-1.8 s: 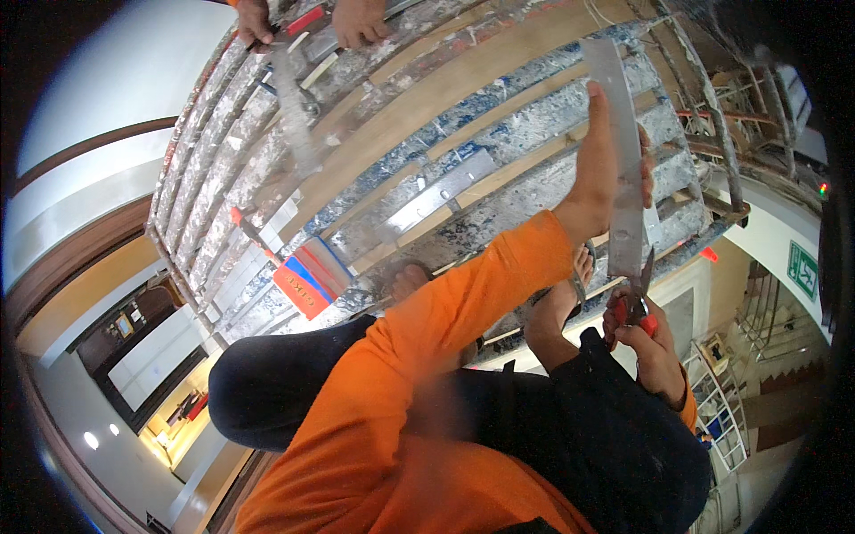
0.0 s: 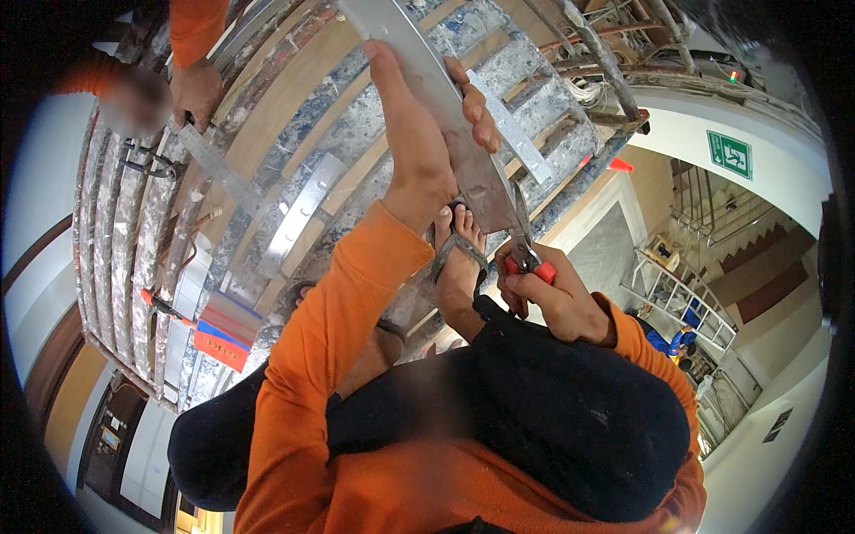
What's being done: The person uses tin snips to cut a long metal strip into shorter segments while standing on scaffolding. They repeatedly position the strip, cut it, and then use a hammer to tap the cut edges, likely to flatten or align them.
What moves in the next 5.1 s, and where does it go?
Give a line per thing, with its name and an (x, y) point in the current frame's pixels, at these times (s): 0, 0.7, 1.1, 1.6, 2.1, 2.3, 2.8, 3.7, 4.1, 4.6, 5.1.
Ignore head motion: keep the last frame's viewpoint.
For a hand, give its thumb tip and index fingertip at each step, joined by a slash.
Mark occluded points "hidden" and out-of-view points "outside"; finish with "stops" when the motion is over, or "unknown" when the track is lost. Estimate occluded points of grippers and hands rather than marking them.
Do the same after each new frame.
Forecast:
short silver metal channel: (445, 104) (444, 95) (455, 92) (459, 84) (460, 97) (448, 99) (442, 96) (443, 91) (438, 107) (439, 96) (418, 93)
left hand: (361, 52)/(462, 75) (338, 47)/(455, 61) (358, 34)/(474, 64) (383, 38)/(481, 72) (380, 43)/(477, 79) (376, 43)/(471, 76) (370, 42)/(461, 66) (380, 30)/(473, 70) (385, 37)/(448, 69) (386, 44)/(444, 58) (358, 39)/(414, 49)
right hand: (513, 283)/(507, 281) (512, 274)/(506, 278) (507, 275)/(503, 276) (515, 271)/(515, 266) (512, 274)/(512, 275) (505, 276)/(505, 280) (501, 279)/(494, 281) (505, 293)/(497, 288) (519, 283)/(496, 266) (531, 304)/(500, 262) (532, 287)/(508, 241)

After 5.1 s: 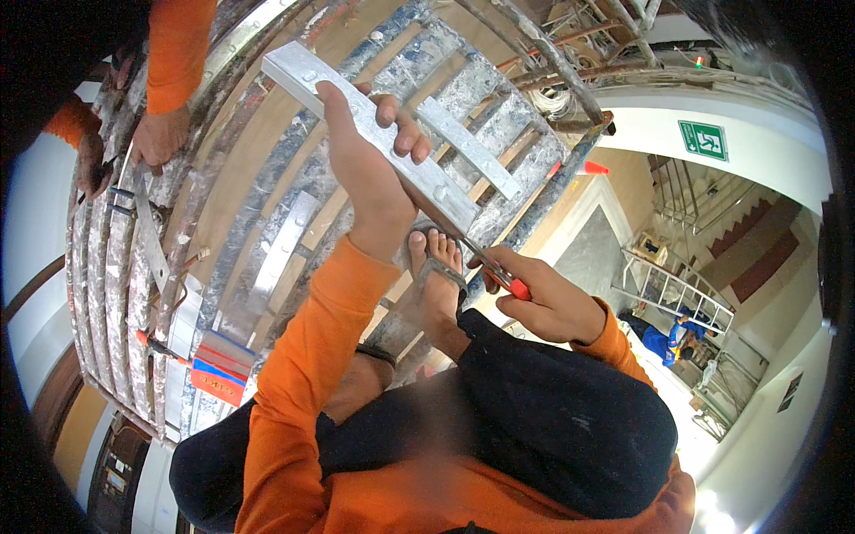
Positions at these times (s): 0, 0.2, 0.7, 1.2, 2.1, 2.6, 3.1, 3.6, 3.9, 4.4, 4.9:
short silver metal channel: (374, 132) (384, 140) (383, 135) (380, 129) (353, 139) (370, 128) (364, 121) (355, 117) (341, 118) (182, 168) (48, 250)
red-handled tin snips: (492, 268) (489, 263) (483, 270) (482, 271) (483, 270) (476, 273) (477, 275) (469, 275) (459, 261) (462, 224) (475, 139)
left hand: (314, 87)/(368, 90) (324, 97)/(377, 99) (327, 93)/(382, 96) (328, 87)/(386, 92) (297, 94)/(344, 102) (365, 81)/(379, 103) (370, 77)/(386, 102) (374, 83)/(389, 108) (343, 88)/(362, 109) (193, 139)/(234, 139) unknown
right hand: (506, 304)/(479, 262) (497, 297)/(471, 248) (482, 299)/(468, 252) (483, 302)/(479, 282) (491, 280)/(479, 245) (477, 294)/(472, 281) (471, 291)/(454, 250) (470, 291)/(462, 273) (466, 282)/(455, 240) (466, 257)/(453, 215) (364, 136)/(360, 131)

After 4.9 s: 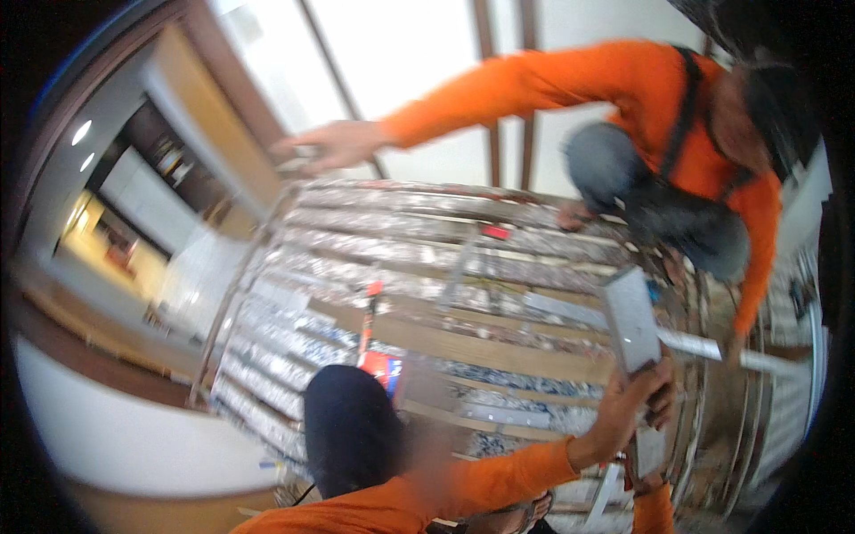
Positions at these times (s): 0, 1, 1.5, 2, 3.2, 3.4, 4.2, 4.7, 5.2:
short silver metal channel: (641, 371) (411, 362) (467, 375) (524, 403) (455, 365) (454, 366) (437, 374) (437, 365) (452, 372)
red-handled tin snips: (633, 478) (583, 414) (564, 479) (568, 424) (598, 430) (588, 438) (548, 469) (562, 459) (554, 459)
left hand: (656, 365)/(657, 372) (385, 312)/(398, 328) (466, 335)/(481, 340) (555, 416)/(540, 387) (409, 322)/(464, 334) (426, 319)/(460, 329) (387, 324)/(423, 323) (404, 320)/(432, 323) (419, 325)/(446, 337)
right hand: (612, 435)/(607, 429) (576, 417)/(571, 404) (559, 443)/(535, 438) (574, 415)/(570, 395) (581, 449)/(572, 426) (572, 457)/(570, 436) (554, 488)/(554, 455) (561, 481)/(560, 444) (546, 490)/(557, 440)

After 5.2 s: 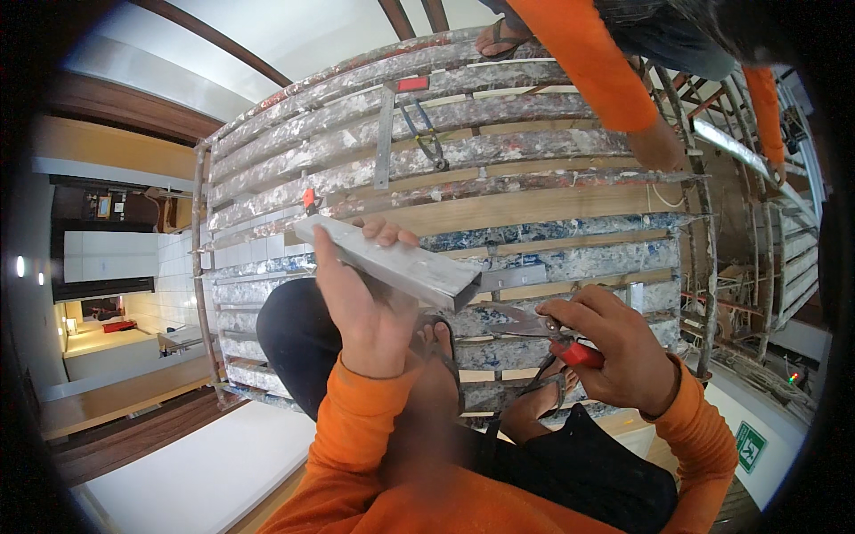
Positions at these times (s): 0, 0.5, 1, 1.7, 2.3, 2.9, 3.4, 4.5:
short silver metal channel: (387, 262) (374, 263) (380, 258) (385, 252) (393, 250) (391, 255) (383, 258) (373, 288)
red-handled tin snips: (554, 336) (539, 352) (519, 361) (520, 368) (518, 379) (515, 388) (518, 391) (531, 364)
left hand: (324, 223)/(363, 223) (310, 215)/(338, 204) (338, 211)/(351, 207) (360, 202)/(374, 211) (375, 197)/(383, 211) (357, 203)/(364, 168) (329, 215)/(345, 167) (271, 257)/(323, 249)
right hand: (556, 377)/(550, 310) (541, 381)/(516, 335) (527, 395)/(495, 345) (524, 399)/(503, 379) (514, 408)/(495, 389) (515, 412)/(488, 369) (512, 411)/(488, 365) (536, 385)/(510, 328)

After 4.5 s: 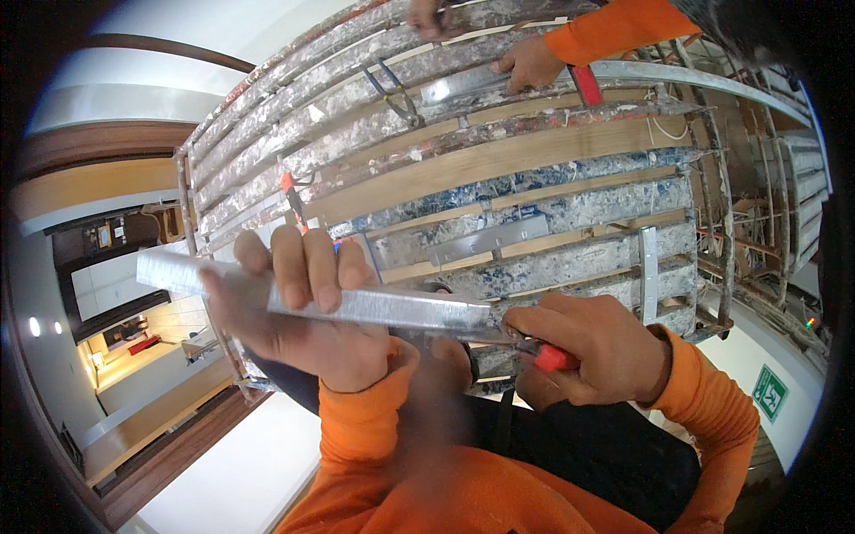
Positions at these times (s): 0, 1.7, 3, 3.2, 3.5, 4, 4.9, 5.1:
short silver metal channel: (318, 299) (291, 254) (307, 255) (309, 255) (309, 251) (318, 242) (310, 245) (307, 245)
red-handled tin snips: (529, 347) (545, 347) (495, 359) (496, 357) (496, 356) (498, 361) (507, 369) (507, 368)
left hand: (203, 291)/(252, 269) (208, 251)/(249, 198) (260, 215)/(297, 225) (263, 211)/(299, 219) (265, 208)/(299, 210) (284, 198)/(311, 196) (280, 204)/(314, 206) (275, 208)/(307, 190)
right hand: (537, 368)/(500, 308) (562, 382)/(515, 346) (495, 397)/(466, 359) (498, 393)/(469, 355) (496, 393)/(470, 359) (492, 394)/(472, 362) (494, 394)/(485, 376) (493, 393)/(484, 377)

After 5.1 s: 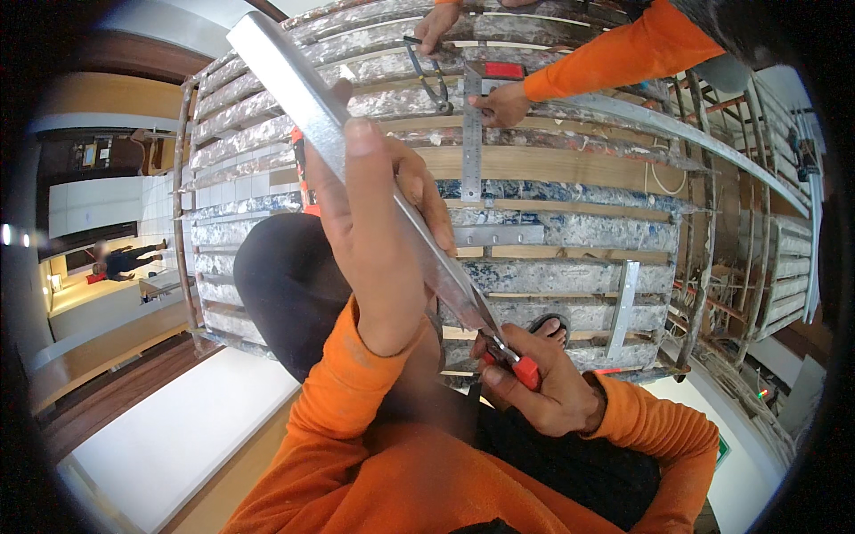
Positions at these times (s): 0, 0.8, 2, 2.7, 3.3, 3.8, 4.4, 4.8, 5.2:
short silver metal channel: (366, 176) (370, 166) (360, 205) (336, 195) (336, 175) (340, 185) (340, 194) (316, 235) (311, 236)
red-handled tin snips: (504, 352) (507, 355) (547, 324) (537, 337) (540, 310) (539, 305) (543, 312) (553, 325) (550, 322)
left hand: (352, 126)/(377, 124) (356, 118)/(401, 136) (299, 138)/(354, 114) (260, 153)/(319, 114) (300, 129)/(303, 121) (306, 131)/(309, 136) (288, 141)/(304, 130) (230, 176)/(274, 154) (233, 177)/(277, 152)
right hand: (487, 374)/(480, 358) (488, 378)/(477, 362) (547, 361)/(522, 305) (552, 374)/(514, 317) (539, 344)/(520, 298) (538, 340)/(515, 302) (541, 340)/(531, 292) (553, 359)/(534, 308) (564, 338)/(542, 296)

